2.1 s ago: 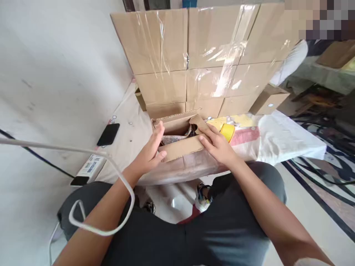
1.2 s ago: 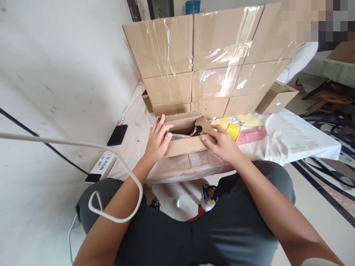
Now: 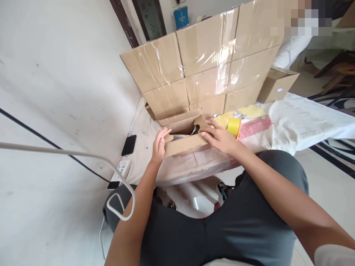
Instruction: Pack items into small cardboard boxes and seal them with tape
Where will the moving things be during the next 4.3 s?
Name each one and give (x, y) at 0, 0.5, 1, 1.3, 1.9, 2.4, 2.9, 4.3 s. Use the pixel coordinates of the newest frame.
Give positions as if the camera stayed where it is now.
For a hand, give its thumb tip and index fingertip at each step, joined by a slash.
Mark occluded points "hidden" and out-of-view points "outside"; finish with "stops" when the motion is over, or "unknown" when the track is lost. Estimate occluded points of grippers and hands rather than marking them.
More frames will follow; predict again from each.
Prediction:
small cardboard box: (185, 135) (188, 134) (187, 136) (189, 136) (189, 136) (191, 135) stops
orange tape dispenser with yellow roll: (234, 128) (234, 128) (234, 128) (234, 128) (230, 133) (229, 133) (229, 133) (224, 151)
left hand: (163, 138)/(169, 129) (169, 145)/(170, 137) (164, 138)/(157, 125) (165, 137)/(171, 133) (174, 144)/(172, 133) (177, 140)/(174, 132) (173, 142)/(171, 133) (213, 176)/(217, 174)
right hand: (203, 133)/(199, 132) (210, 136)/(204, 133) (207, 129)/(209, 116) (209, 129)/(208, 123) (227, 132)/(228, 132) (225, 133)/(226, 131) (225, 133)/(226, 132) (223, 143)/(222, 151)

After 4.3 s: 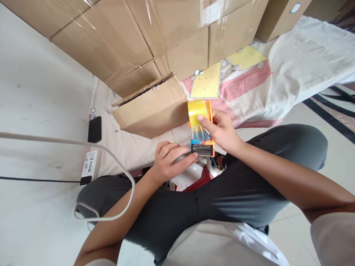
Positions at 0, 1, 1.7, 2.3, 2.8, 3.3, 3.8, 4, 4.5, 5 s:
left hand: (192, 157)/(195, 157) (187, 160)/(192, 162) (184, 158)/(191, 150) (194, 159)/(198, 155) (191, 161)/(190, 160) (186, 160)/(185, 147) (185, 156)/(190, 148) (186, 157)/(191, 149) (186, 163)/(192, 157) (190, 170)/(193, 161)
right hand: (199, 116)/(201, 125) (206, 112)/(204, 127) (207, 112)/(201, 126) (207, 111)/(201, 126) (207, 111)/(199, 124) (205, 113)/(200, 126) (203, 114)/(200, 127) (202, 114)/(201, 127) (200, 117)/(199, 128) (195, 120)/(196, 126)

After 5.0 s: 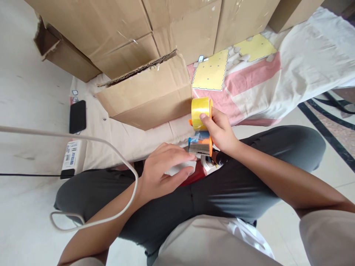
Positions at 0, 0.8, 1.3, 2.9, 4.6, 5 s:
orange tape dispenser with yellow roll: (201, 125) (204, 124) (220, 101) (253, 85) (281, 68) (256, 75)
strip of clear tape: hidden hidden (207, 158) (210, 147) (196, 157) (197, 156)
left hand: (192, 169)/(198, 160) (194, 133)/(199, 141) (203, 162)/(204, 174) (202, 160)/(192, 174) (195, 163)/(193, 165) (191, 163)/(193, 168)
right hand: (200, 113)/(199, 120) (211, 116)/(204, 125) (229, 94)/(213, 96) (272, 74)/(254, 80) outside/(304, 40) (291, 46)/(272, 65)

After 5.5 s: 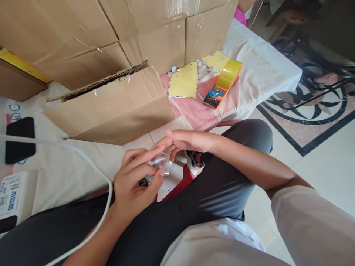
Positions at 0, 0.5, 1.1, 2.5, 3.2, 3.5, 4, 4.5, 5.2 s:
small cardboard box: (114, 107) (114, 107) (114, 107) (119, 112) (134, 111) (132, 107) (127, 111) (121, 114) (118, 115)
strip of clear tape: (164, 159) (173, 136) (159, 138) (36, 127) (26, 111) (95, 104) (74, 97) (94, 97) (68, 103)
left hand: (160, 168)/(158, 178) (164, 155)/(163, 157) (165, 156)/(165, 148) (21, 133)/(65, 135) (86, 130)/(88, 118) (90, 124)/(95, 116) (104, 128)/(64, 94) (99, 129)/(91, 107) (61, 130)/(57, 107)
right hand: (162, 131)/(159, 160) (167, 99)/(160, 106) (138, 106)/(144, 87) unknown

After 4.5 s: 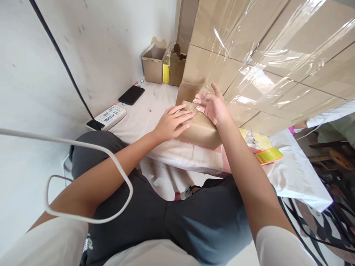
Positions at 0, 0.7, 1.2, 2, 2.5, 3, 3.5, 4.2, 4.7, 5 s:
strip of clear tape: (195, 111) (193, 109) (189, 117) (189, 117) (188, 113) (185, 115) stops
left hand: (189, 126)/(195, 115) (190, 118)/(192, 108) (186, 121)/(178, 111) (187, 126)/(178, 128) (186, 122)/(179, 124) (184, 122)/(175, 122) (185, 124)/(172, 128) (185, 126)/(173, 129) (184, 123)/(175, 126) (184, 123)/(178, 124)
right hand: (202, 93)/(212, 82) (195, 96)/(207, 77) (195, 95)/(204, 79) (192, 99)/(192, 91) (189, 99)/(188, 94) (183, 103)/(179, 98) (184, 102)/(181, 95) (189, 96)/(187, 81) (187, 97)/(186, 83) (187, 98)/(186, 83)

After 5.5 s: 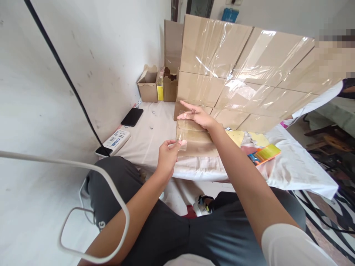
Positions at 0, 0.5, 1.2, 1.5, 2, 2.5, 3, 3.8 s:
left hand: (183, 140)/(176, 143) (185, 142)/(178, 144) (182, 141)/(176, 145) (181, 141)/(175, 146) (183, 146)/(175, 145) stops
right hand: (183, 116)/(180, 102) (184, 116)/(181, 101) (185, 116)/(182, 101) (187, 115)/(184, 101) (186, 114)/(184, 101) (184, 116)/(183, 103) (183, 119)/(182, 108) (181, 122)/(183, 126)

